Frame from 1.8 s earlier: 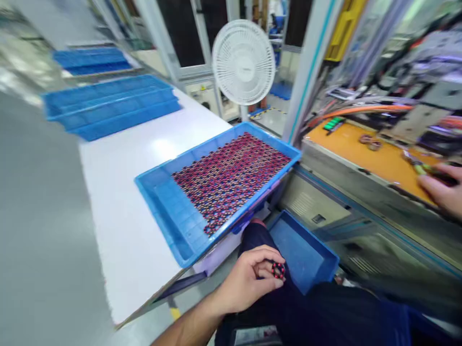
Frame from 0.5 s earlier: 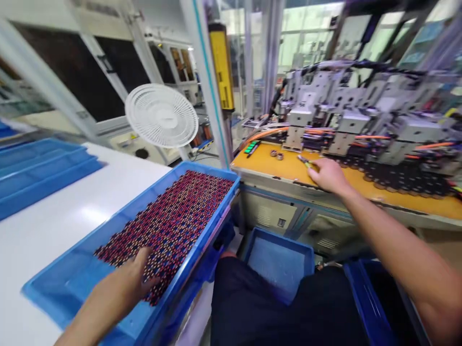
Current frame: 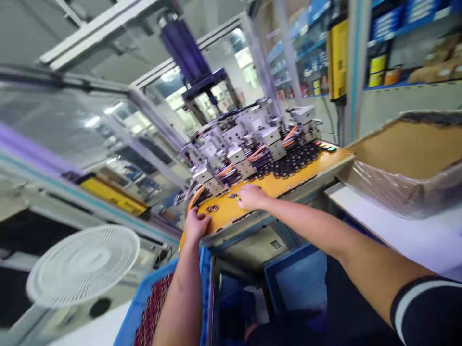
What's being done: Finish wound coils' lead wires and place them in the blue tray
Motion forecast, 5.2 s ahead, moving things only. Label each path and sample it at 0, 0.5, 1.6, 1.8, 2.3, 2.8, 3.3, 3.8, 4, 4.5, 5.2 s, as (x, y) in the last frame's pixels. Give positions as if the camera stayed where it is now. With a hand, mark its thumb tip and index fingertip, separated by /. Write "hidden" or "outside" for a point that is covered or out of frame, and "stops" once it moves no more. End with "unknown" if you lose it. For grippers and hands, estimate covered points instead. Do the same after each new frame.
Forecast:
copper-wound ring coil: (209, 210) hidden (256, 327) (259, 336) (259, 334) (259, 330) (258, 331) (261, 329) (267, 330) (268, 329) (274, 333)
left hand: (211, 210)/(206, 207) (195, 214)/(191, 212) (260, 337)/(234, 303) (266, 341)/(237, 305) (264, 339)/(231, 310) (263, 338)/(225, 310) (261, 344)/(218, 330) (262, 344)/(226, 325) (267, 345)/(235, 321) outside/(258, 318) (275, 342)/(266, 319)
right hand: (237, 202)/(240, 195) (237, 202)/(239, 195) (259, 319)/(261, 313) (262, 325)/(274, 325) (263, 337)/(264, 330) outside outside/(269, 328) (263, 343)/(276, 324) (258, 341)/(273, 321) (259, 331)/(273, 317) (265, 339)/(277, 323)

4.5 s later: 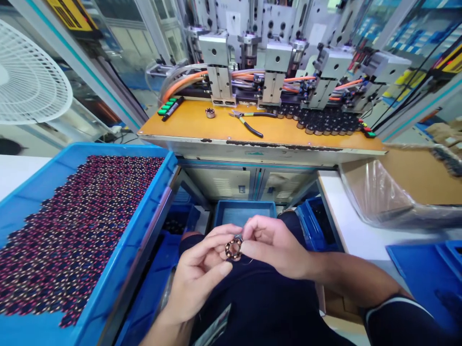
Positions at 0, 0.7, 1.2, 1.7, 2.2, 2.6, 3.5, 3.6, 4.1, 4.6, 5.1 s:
copper-wound ring coil: (234, 250) (237, 254) (237, 254) (233, 254) (244, 265) (237, 260) (233, 266) (232, 268) (228, 278) (231, 280) (236, 263)
left hand: (232, 265)/(232, 239) (239, 262)/(239, 243) (239, 263)/(240, 245) (235, 263)/(235, 245) (246, 277)/(245, 253) (237, 270)/(235, 252) (239, 284)/(237, 251) (240, 288)/(237, 254) (228, 304)/(236, 268) (228, 306)/(240, 270) (243, 287)/(240, 249)
right hand: (238, 252)/(247, 244) (236, 258)/(249, 250) (235, 260)/(249, 252) (246, 261)/(256, 250) (226, 251)/(233, 254) (244, 242)/(249, 247) (244, 258)/(248, 269) (244, 261)/(247, 272) (259, 269)/(252, 262) (246, 284)/(248, 281) (248, 265)/(245, 266)

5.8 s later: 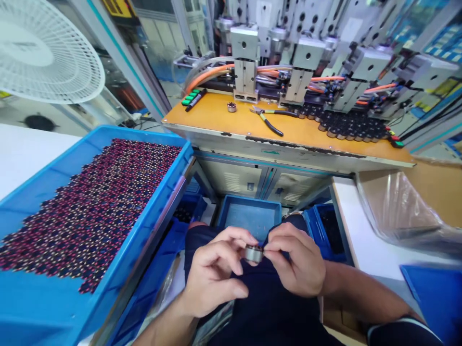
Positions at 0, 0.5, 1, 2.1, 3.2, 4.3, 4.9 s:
copper-wound ring coil: (253, 254) (251, 259) (251, 273) (245, 240) (249, 239) (256, 243) (252, 243)
left hand: (250, 298)/(242, 276) (252, 275)/(257, 257) (223, 306)/(244, 267) (244, 268)/(233, 255) (246, 251)/(243, 240) (256, 255)/(256, 235) (252, 251)/(256, 239)
right hand: (270, 250)/(266, 254) (260, 260)/(265, 272) (264, 257)/(274, 275) (263, 237)/(260, 243) (259, 245)/(263, 254) (264, 251)/(258, 247) (263, 246)/(263, 251)

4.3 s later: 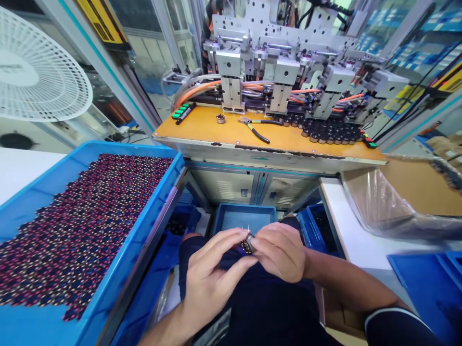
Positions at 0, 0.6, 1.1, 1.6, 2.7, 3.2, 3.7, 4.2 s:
copper-wound ring coil: (248, 244) (244, 245) (245, 246) (232, 243) (224, 229) (224, 233) (224, 235) (228, 241)
green and black cutting pliers: (254, 127) (254, 127) (254, 127) (254, 127) (263, 259) (259, 261) (258, 255) (264, 262)
left hand: (249, 257)/(248, 236) (245, 253)/(248, 240) (240, 256)/(243, 246) (230, 255)/(238, 252) (226, 242)/(229, 236) (224, 246)/(228, 239) (224, 246)/(228, 241) (226, 257)/(206, 246)
right hand: (256, 251)/(251, 247) (255, 246)/(255, 251) (263, 253)/(257, 246) (249, 190)/(252, 189) (271, 284)/(252, 245) (267, 283)/(244, 247) (264, 275)/(242, 248) (279, 289)/(251, 249)

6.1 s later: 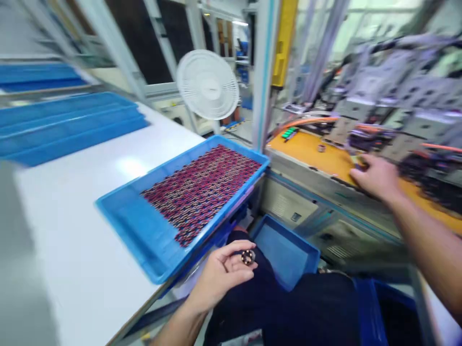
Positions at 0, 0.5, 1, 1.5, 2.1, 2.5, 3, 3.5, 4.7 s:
copper-wound ring coil: (248, 257) (165, 236) (170, 233) hidden hidden hidden hidden hidden hidden
copper-wound ring coil: (321, 148) (321, 148) (321, 148) (321, 148) (323, 148) (327, 199) (331, 262) (327, 265) (338, 282)
green and black cutting pliers: (359, 161) (353, 162) (349, 162) (350, 163) (355, 162) (361, 161) (369, 170) stops
left hand: (252, 270)/(253, 248) (169, 238)/(169, 235) (176, 237)/(174, 230) (209, 200)/(210, 188) (333, 143)/(327, 138) (341, 208)/(324, 178) (325, 270)/(340, 233) (324, 274)/(333, 236) (323, 288)/(339, 251)

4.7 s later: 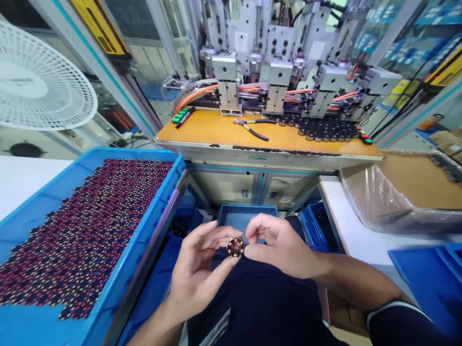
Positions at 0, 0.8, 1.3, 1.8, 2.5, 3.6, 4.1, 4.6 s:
copper-wound ring coil: (235, 247) (242, 250) (241, 251) (248, 264) (239, 258) (236, 264) (232, 267) (232, 265)
left hand: (233, 258)/(216, 223) (243, 260)/(243, 239) (238, 260)/(240, 241) (243, 273)/(249, 247) (237, 268)/(239, 250) (239, 280)/(243, 252) (228, 285)/(239, 256) (229, 280)/(241, 255)
right hand: (241, 253)/(250, 246) (246, 241)/(253, 249) (246, 252)/(257, 252) (243, 260)/(242, 249) (245, 249)/(250, 252) (246, 260)/(248, 268) (256, 263)/(246, 255) (244, 266)/(245, 265)

